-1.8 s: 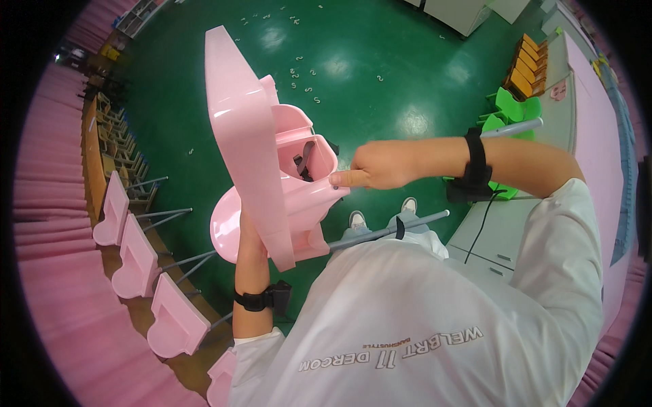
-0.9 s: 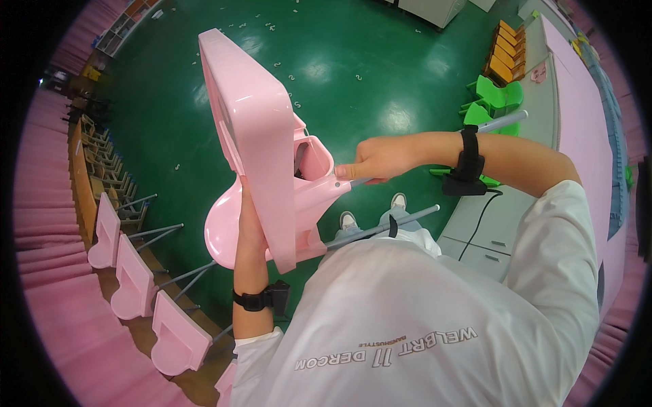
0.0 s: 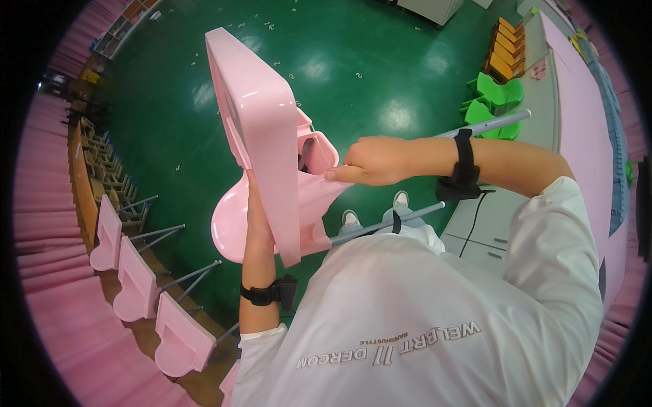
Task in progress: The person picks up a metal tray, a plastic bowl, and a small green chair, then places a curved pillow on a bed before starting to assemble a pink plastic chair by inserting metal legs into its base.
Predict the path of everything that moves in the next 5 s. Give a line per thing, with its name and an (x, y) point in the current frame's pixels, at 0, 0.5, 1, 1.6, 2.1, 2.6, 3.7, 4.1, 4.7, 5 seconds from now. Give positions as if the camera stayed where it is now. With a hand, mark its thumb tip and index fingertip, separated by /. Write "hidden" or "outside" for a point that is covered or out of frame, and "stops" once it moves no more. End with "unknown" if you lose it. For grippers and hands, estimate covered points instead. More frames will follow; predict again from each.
pink plastic high chair seat with tray: (277, 173) (275, 176) (285, 180) (278, 167) (276, 175) (315, 175) (419, 174) (426, 169) (377, 169) (333, 171)
gray metal chair leg: (443, 139) (438, 148) (450, 185) (376, 213) (350, 225) (426, 225) (469, 229) (470, 231) (450, 232) (424, 228)
gray metal chair leg: hidden hidden (557, 264) (557, 264) (557, 264) (557, 264) (557, 264) (548, 280) (620, 261) (627, 182)
left hand: (267, 169)/(283, 160) (263, 176)/(282, 166) (257, 173)/(277, 170) (260, 161)/(274, 168) (252, 175)/(277, 178) (294, 153)/(308, 147) (448, 138)/(443, 142) (450, 136)/(445, 141) (364, 143)/(371, 144) (310, 152)/(327, 149)
right hand: (332, 176)/(376, 179) (334, 171)/(363, 190) (341, 228)/(356, 222) (326, 111)/(313, 122) (312, 159)/(309, 163) (324, 166)/(318, 168) (552, 292)/(543, 296) (555, 292)/(550, 294) (630, 272)/(629, 262) unknown

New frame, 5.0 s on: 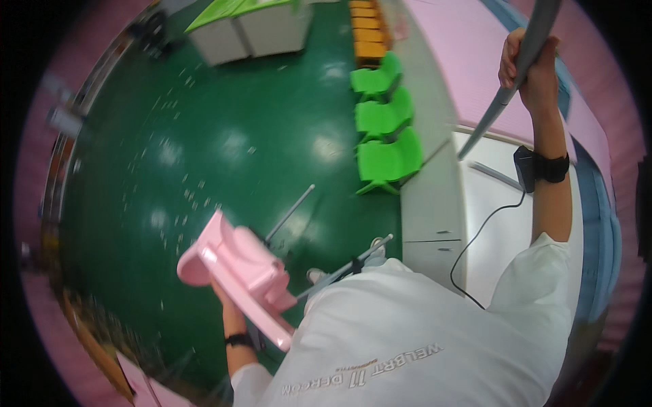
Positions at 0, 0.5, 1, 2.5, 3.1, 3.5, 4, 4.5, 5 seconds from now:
pink plastic high chair seat with tray: (240, 273) (221, 291) (224, 301) (227, 295) (226, 293) (229, 294) (237, 280) (250, 277) (253, 274)
gray metal chair leg: (344, 270) (302, 280) (299, 272) (296, 281) (294, 283) (290, 290) (299, 279) (308, 269) (326, 237)
gray metal chair leg: (514, 81) (288, 209) (294, 217) (293, 221) (294, 228) (296, 229) (311, 272) (346, 274) (366, 252)
left hand: (214, 270)/(228, 257) (191, 291)/(206, 276) (192, 303)/(207, 289) (200, 295)/(213, 284) (203, 295)/(216, 283) (201, 295)/(219, 283) (201, 283)/(220, 271) (220, 254)/(231, 250) (222, 261)/(223, 251)
right hand: (550, 47)/(505, 48) (281, 211)/(299, 210) (281, 234)/(293, 227) (261, 274)/(277, 263) (254, 281)/(269, 275) (260, 284)/(269, 278) (275, 294)/(294, 293) (288, 286)/(305, 301) (504, 182)/(499, 183)

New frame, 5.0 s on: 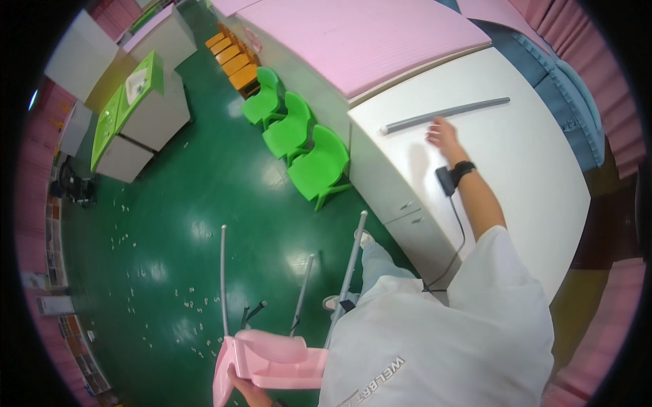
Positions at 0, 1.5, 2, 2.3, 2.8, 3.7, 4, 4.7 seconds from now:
pink plastic high chair seat with tray: (267, 362) (280, 382) (280, 385) (278, 385) (274, 383) (271, 381) (269, 382) (266, 384)
gray metal chair leg: (303, 293) (268, 333) (258, 333) (258, 330) (255, 325) (257, 328) (257, 340) (250, 340)
gray metal chair leg: (347, 277) (310, 306) (303, 308) (304, 308) (304, 305) (306, 309) (301, 316) (297, 327)
gray metal chair leg: (446, 112) (242, 267) (253, 281) (260, 283) (263, 281) (241, 288) (236, 293) (239, 297)
left hand: (236, 370)/(234, 360) (274, 382)/(278, 375) (285, 382)/(289, 376) (284, 382)/(287, 377) (283, 382)/(286, 376) (280, 378)/(284, 373) (277, 376)/(282, 372) (274, 376)/(278, 371)
right hand: (432, 122)/(429, 126) (240, 265)/(248, 254) (254, 287)/(253, 275) (261, 288)/(260, 279) (265, 286)/(261, 279) (257, 310)/(250, 302) (262, 350)/(271, 329) (267, 354)/(277, 337)

